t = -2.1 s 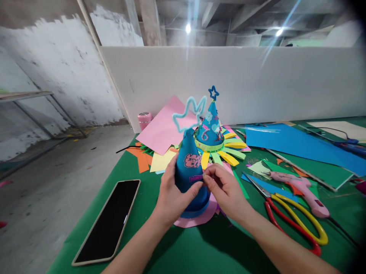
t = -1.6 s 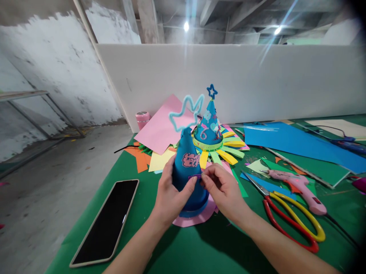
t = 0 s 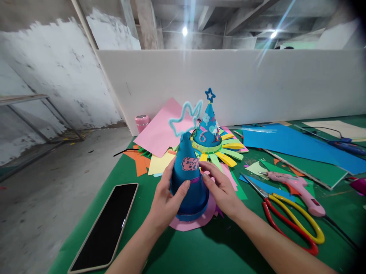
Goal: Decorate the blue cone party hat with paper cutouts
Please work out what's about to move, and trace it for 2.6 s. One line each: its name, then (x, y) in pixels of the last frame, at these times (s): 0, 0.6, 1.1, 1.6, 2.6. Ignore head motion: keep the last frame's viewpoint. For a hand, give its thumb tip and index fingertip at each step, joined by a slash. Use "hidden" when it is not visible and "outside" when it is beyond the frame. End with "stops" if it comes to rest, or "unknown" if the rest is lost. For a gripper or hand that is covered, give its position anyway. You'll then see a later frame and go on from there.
left hand: (188, 180)/(180, 158) (190, 182)/(179, 159) (189, 183)/(177, 158) (182, 193)/(169, 166) (184, 193)/(167, 167)
right hand: (203, 176)/(197, 163) (195, 179)/(197, 165) (196, 180)/(197, 165) (225, 174)/(225, 168) (222, 120)/(225, 116)

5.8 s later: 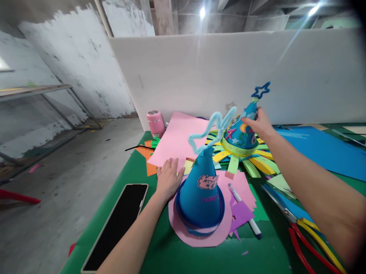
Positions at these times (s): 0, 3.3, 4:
decorated party hat with yellow-green fringe: (242, 133) (239, 126) (239, 126)
large pink paper sheet: (177, 141) (168, 158) (168, 158)
left hand: (182, 169)/(180, 161) (176, 181)/(174, 167) (203, 212)/(179, 180)

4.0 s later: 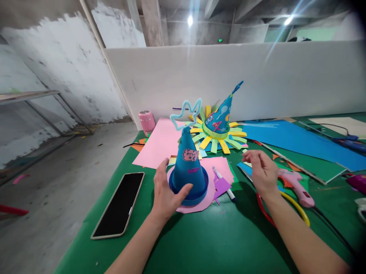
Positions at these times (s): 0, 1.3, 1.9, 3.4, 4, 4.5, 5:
blue cone hat with pink brim: (188, 170) (189, 170) (186, 162) (182, 162) stops
small purple candy cutout: (194, 170) (190, 171) (185, 165) stops
purple paper strip with hole: (222, 186) (222, 186) (222, 186) (233, 180) (208, 203) (212, 209) (206, 214)
white marker with blue end: (224, 183) (224, 183) (224, 183) (224, 183) (224, 183) (222, 175) (241, 173)
clear marker cap: (215, 170) (215, 170) (215, 170) (215, 170) (215, 170) (217, 169) (241, 155)
left hand: (187, 181)/(168, 160) (195, 168)/(181, 153) (192, 161)/(177, 148) (193, 185)/(182, 173) (213, 198)/(209, 215) (213, 209)/(209, 217) (206, 252)/(208, 233)
right hand: (252, 153)/(248, 160) (200, 168)/(197, 160) (303, 169)/(303, 162) (248, 181)/(250, 187) (232, 195)/(228, 200) (223, 181)/(223, 178) (237, 174)/(235, 173)

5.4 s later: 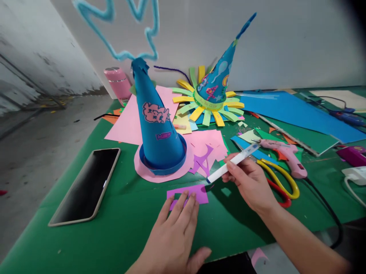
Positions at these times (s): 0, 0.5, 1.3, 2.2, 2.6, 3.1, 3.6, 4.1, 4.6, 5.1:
white marker with blue end: (232, 164) (222, 175) (222, 206) (214, 164) (228, 166) (236, 166) (230, 169) (224, 178) (224, 181) (221, 182)
clear marker cap: (252, 148) (237, 160) (187, 230) (184, 216) (184, 217) (180, 215) (182, 214) (184, 215) stops
left hand: (205, 247)/(201, 205) (207, 194)/(207, 195) (184, 230)/(177, 239) (187, 216)/(189, 208) (184, 219)/(188, 207) (179, 219)/(187, 205) (178, 218)/(186, 205) (184, 218)/(188, 205) (186, 219)/(191, 207) (188, 217)/(191, 208)
right hand: (227, 164)/(226, 161) (219, 178)/(213, 179) (228, 214)/(214, 206) (243, 191)/(209, 168) (221, 165)/(212, 166) (226, 163)/(219, 163) (221, 162)/(214, 160) (209, 178)/(204, 180) (208, 182)/(208, 185) (209, 183)/(209, 187)

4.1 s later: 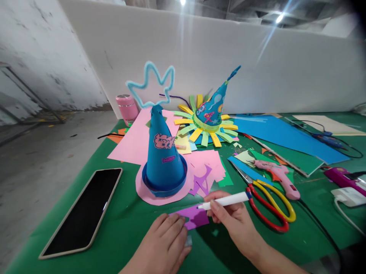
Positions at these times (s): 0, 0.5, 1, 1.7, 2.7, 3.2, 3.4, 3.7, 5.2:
clear marker cap: (188, 241) (190, 243) (190, 243) (194, 241) (193, 240) (193, 237) stops
left hand: (188, 246)/(191, 230) (190, 246)/(193, 233) (192, 245)/(194, 234) (189, 241)/(193, 233) (190, 240)/(194, 233) (193, 237)/(196, 229) stops
right hand: (211, 201)/(207, 203) (211, 205)/(210, 208) (211, 206)/(211, 211) (209, 207)/(208, 209) (210, 205)/(210, 207) (211, 204)/(211, 208) (211, 207)/(210, 209) stops

